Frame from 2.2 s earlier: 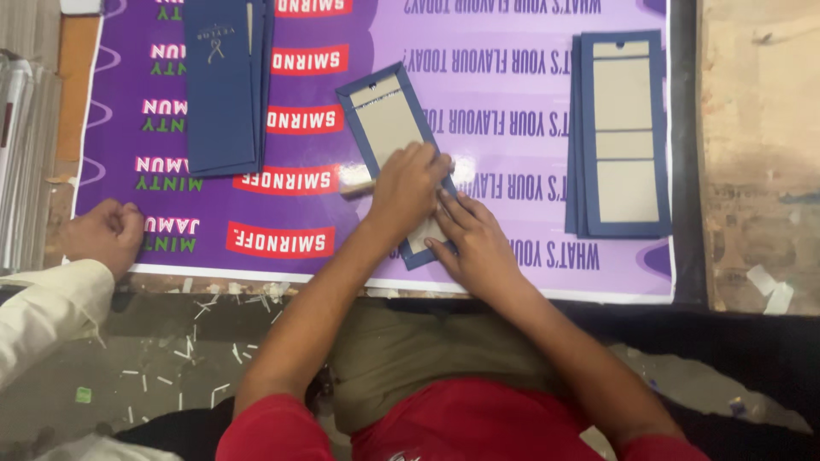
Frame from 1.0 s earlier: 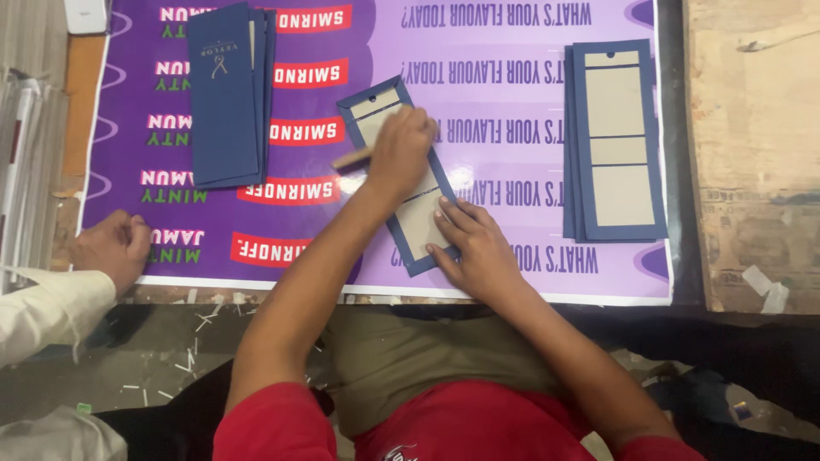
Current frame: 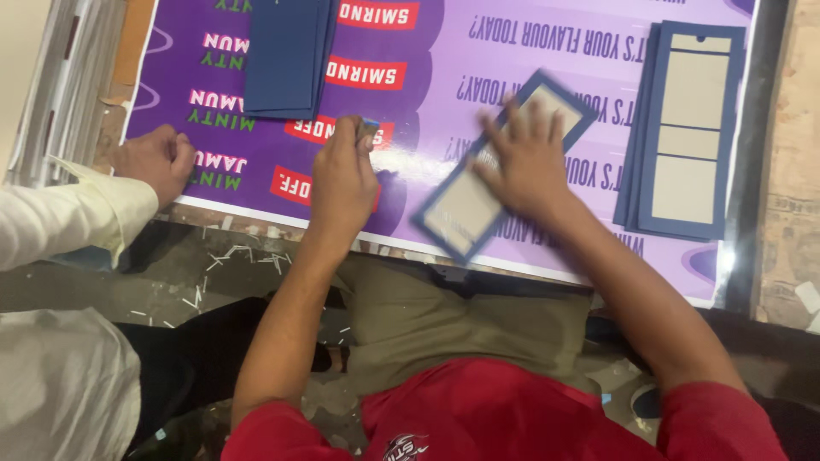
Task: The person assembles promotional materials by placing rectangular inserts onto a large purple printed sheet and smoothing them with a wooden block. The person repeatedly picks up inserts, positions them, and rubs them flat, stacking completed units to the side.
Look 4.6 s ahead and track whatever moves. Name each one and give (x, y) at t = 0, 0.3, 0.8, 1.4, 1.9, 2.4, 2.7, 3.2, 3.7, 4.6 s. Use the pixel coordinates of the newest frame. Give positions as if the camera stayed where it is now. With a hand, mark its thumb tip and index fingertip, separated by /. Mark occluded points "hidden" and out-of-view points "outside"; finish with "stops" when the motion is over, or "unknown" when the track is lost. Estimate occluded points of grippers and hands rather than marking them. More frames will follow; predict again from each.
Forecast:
flat wooden rubbing stick: (359, 151) (361, 172) (363, 167) (365, 160) (363, 148) (373, 194) (358, 119) (396, 238) (384, 193) (381, 232)
navy cover with beige panels: (505, 166) (527, 114) (526, 111) (524, 111) (526, 113) (524, 112) (524, 113) (520, 108) (480, 122) (484, 112)
left hand: (368, 137)/(366, 124) (393, 152)/(401, 130) (411, 145)/(414, 128) (421, 152)/(430, 133) (417, 140)/(427, 124) (427, 180)/(435, 164) (400, 101)/(408, 90) (446, 228)/(460, 208) (400, 187)/(404, 167) (424, 213)/(437, 198)
right hand: (470, 163)/(478, 115) (460, 152)/(453, 111) (455, 145)/(449, 108) (454, 147)/(448, 111) (454, 147)/(448, 110) (454, 147)/(447, 110) (455, 148)/(447, 111) (463, 162)/(447, 117) (465, 165)/(460, 114) (441, 184)/(436, 124)

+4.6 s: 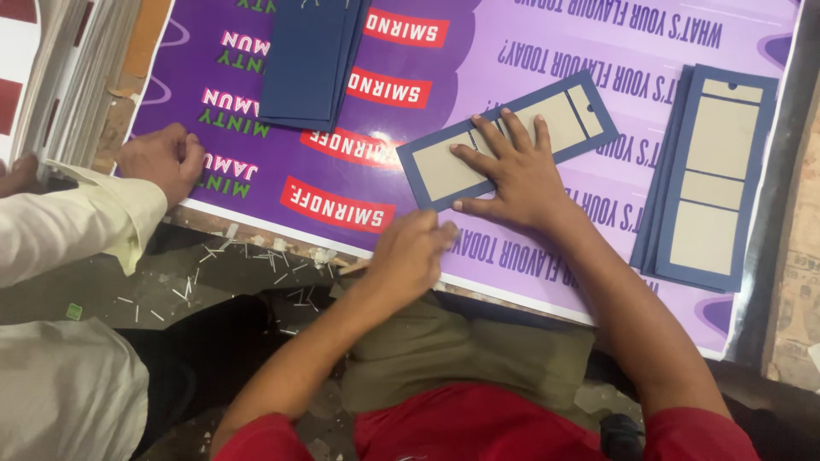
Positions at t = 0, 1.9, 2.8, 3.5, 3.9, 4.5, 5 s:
flat wooden rubbing stick: (391, 254) (405, 256) (406, 257) (285, 92) (271, 34) (366, 157) (453, 213)
navy cover with beige panels: (507, 141) (719, 149) (712, 185) (719, 184) stops
navy cover with beige panels: (305, 49) (305, 49) (305, 49) (311, 22) outside (492, 155) (475, 145)
left hand: (436, 237)/(451, 223) (416, 210)/(422, 209) (415, 213)/(420, 209) (328, 94)/(264, 60) (288, 48)/(252, 9) (399, 161)/(376, 126) (470, 203)/(473, 183)
right hand: (455, 208)/(455, 146) (731, 88)/(765, 67) (742, 157)/(749, 153) (503, 220)/(513, 188) (502, 225)/(507, 201) (550, 167)/(566, 150) (527, 203)/(523, 174)

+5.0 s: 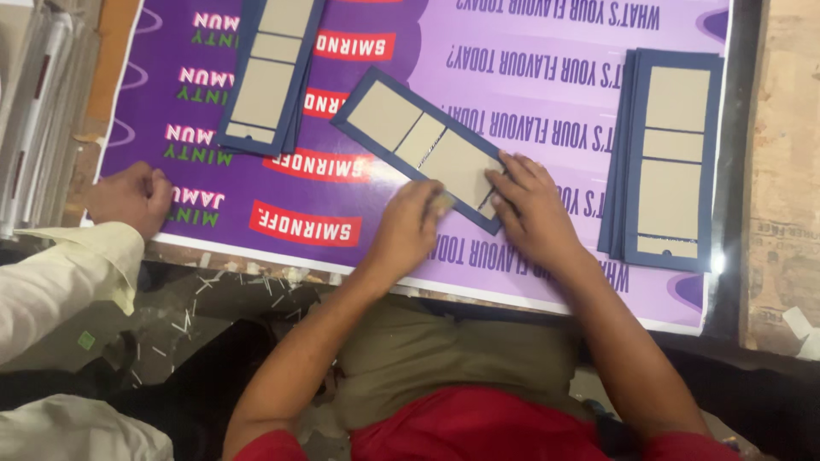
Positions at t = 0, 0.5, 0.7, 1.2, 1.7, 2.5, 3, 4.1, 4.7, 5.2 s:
flat wooden rubbing stick: (423, 218) (436, 234) (408, 228) (385, 220) (327, 155) (376, 218) (318, 219) (379, 272) (322, 188) (386, 86)
navy cover with beige panels: (427, 149) (430, 146) (431, 145) (434, 142) (439, 142) (436, 145) (441, 187) (467, 147) (465, 170) (472, 166)
left hand: (438, 206)/(439, 186) (470, 219)/(470, 209) (435, 198)/(440, 189) (430, 191)/(429, 175) (354, 116)/(358, 112) (421, 197)/(424, 181) (338, 188)/(335, 163) (424, 256)/(432, 242) (349, 153)/(351, 141) (432, 81)/(448, 63)
right hand: (494, 199)/(487, 171) (499, 201)/(494, 165) (499, 199)/(494, 163) (477, 192)/(482, 155) (453, 192)/(453, 149) (457, 188)/(452, 148) (446, 192)/(419, 161) (437, 180)/(429, 136) (451, 187)/(432, 151) (458, 144)/(455, 97)

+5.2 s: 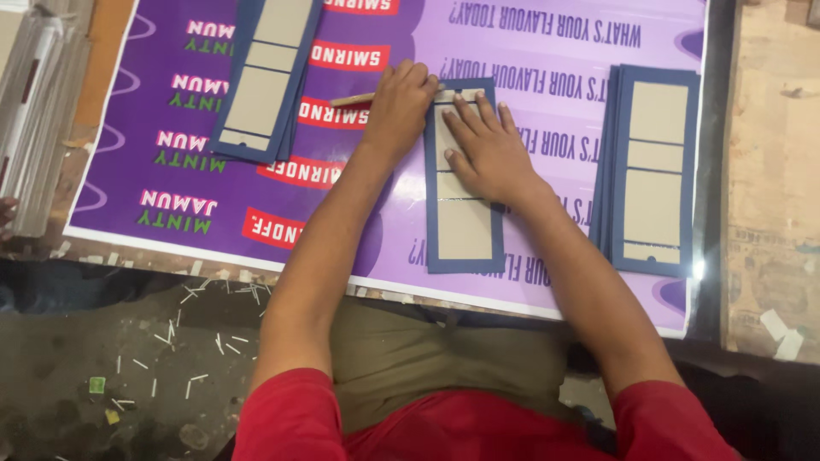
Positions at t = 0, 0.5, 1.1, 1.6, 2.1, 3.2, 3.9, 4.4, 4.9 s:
flat wooden rubbing stick: (379, 96) (373, 198) (387, 283) (343, 240) (307, 160) (311, 136) stops
navy cover with beige panels: (464, 175) (464, 175) (465, 175) (476, 184) (459, 181) (464, 178) (595, 173) (728, 163) (778, 143)
left hand: (424, 92)/(440, 75) (431, 205)/(432, 197) (433, 308)/(449, 294) (361, 242)/(377, 212) (348, 158)/(357, 140) (353, 122)/(364, 105) (340, 119)/(346, 107) stops
right hand: (450, 153)/(447, 108) (462, 147)/(452, 111) (458, 146)/(448, 113) (409, 208)/(407, 135) (398, 219)/(393, 139) (392, 219)/(408, 114) (562, 111)/(580, 72) (770, 99)/(811, 77) (807, 59)/outside

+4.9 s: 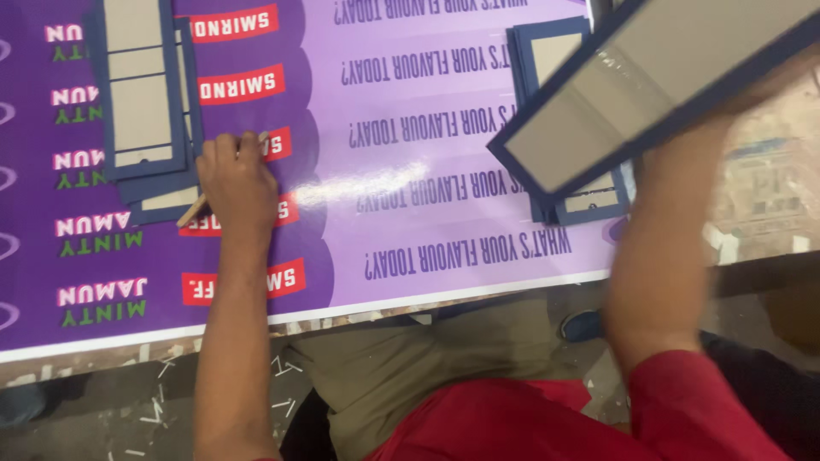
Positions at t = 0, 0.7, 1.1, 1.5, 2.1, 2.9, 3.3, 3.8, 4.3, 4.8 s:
flat wooden rubbing stick: (223, 182) (226, 180) (222, 183) (223, 183) (152, 145) (185, 153) (254, 173) (281, 130) (315, 204) (322, 212)
navy cover with beige panels: (666, 70) (385, 191) (560, 98) (589, 111) (576, 111) stops
navy cover with beige panels: (138, 79) (138, 79) (138, 79) (138, 79) (144, 85) (155, 90) (400, 138) (406, 151) (398, 161) (399, 160)
left hand: (255, 150)/(254, 137) (258, 149)/(254, 133) (255, 151)/(254, 138) (254, 151)/(253, 139) (158, 125)/(152, 123) (171, 120)/(172, 122) (259, 151)/(266, 143) (326, 105)/(330, 91) (361, 175)/(363, 157) (363, 183)/(369, 165)
right hand: outside (403, 232)/(365, 143) (519, 136)/(593, 16) (551, 124)/(633, 68) (325, 154)/(322, 97) (225, 116)/(228, 74) (464, 177)/(460, 147) (456, 244)/(457, 206) (455, 245)/(456, 209) (452, 251)/(455, 213)

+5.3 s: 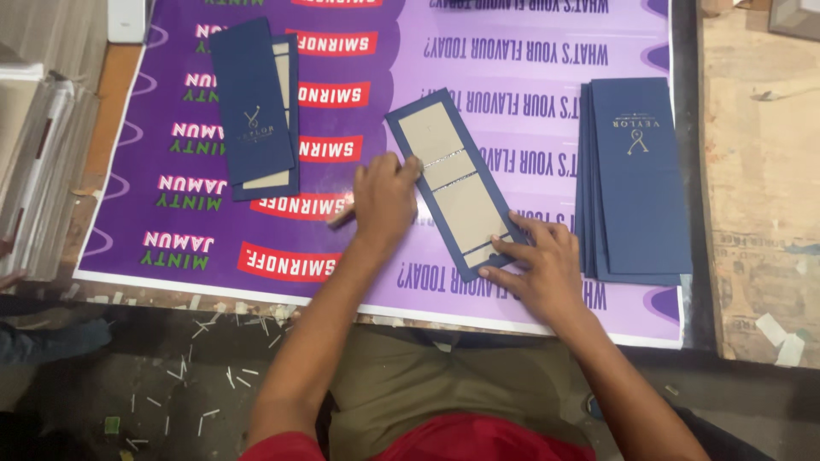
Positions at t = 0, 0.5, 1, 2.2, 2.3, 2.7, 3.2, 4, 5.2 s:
flat wooden rubbing stick: (369, 199) (379, 227) (414, 300) (453, 267) (470, 266) (452, 231) (362, 170) (362, 149) (311, 159)
navy cover with beige panels: (455, 183) (453, 183) (440, 191) (445, 193) (444, 192) (437, 194) (438, 197) (424, 176) (426, 227)
left hand: (410, 178)/(417, 166) (428, 218)/(433, 200) (460, 282)/(464, 262) (494, 247)/(505, 230) (513, 247)/(519, 237) (490, 207)/(495, 199) (396, 129)/(395, 120) (400, 113)/(403, 110) (338, 142)/(345, 125)
right hand: (483, 278)/(497, 243) (482, 276)/(494, 242) (487, 269)/(492, 239) (500, 284)/(502, 269) (503, 289)/(505, 278) (500, 282)/(500, 260) (490, 278)/(502, 260) (466, 248)/(477, 203) (420, 262)/(421, 209)

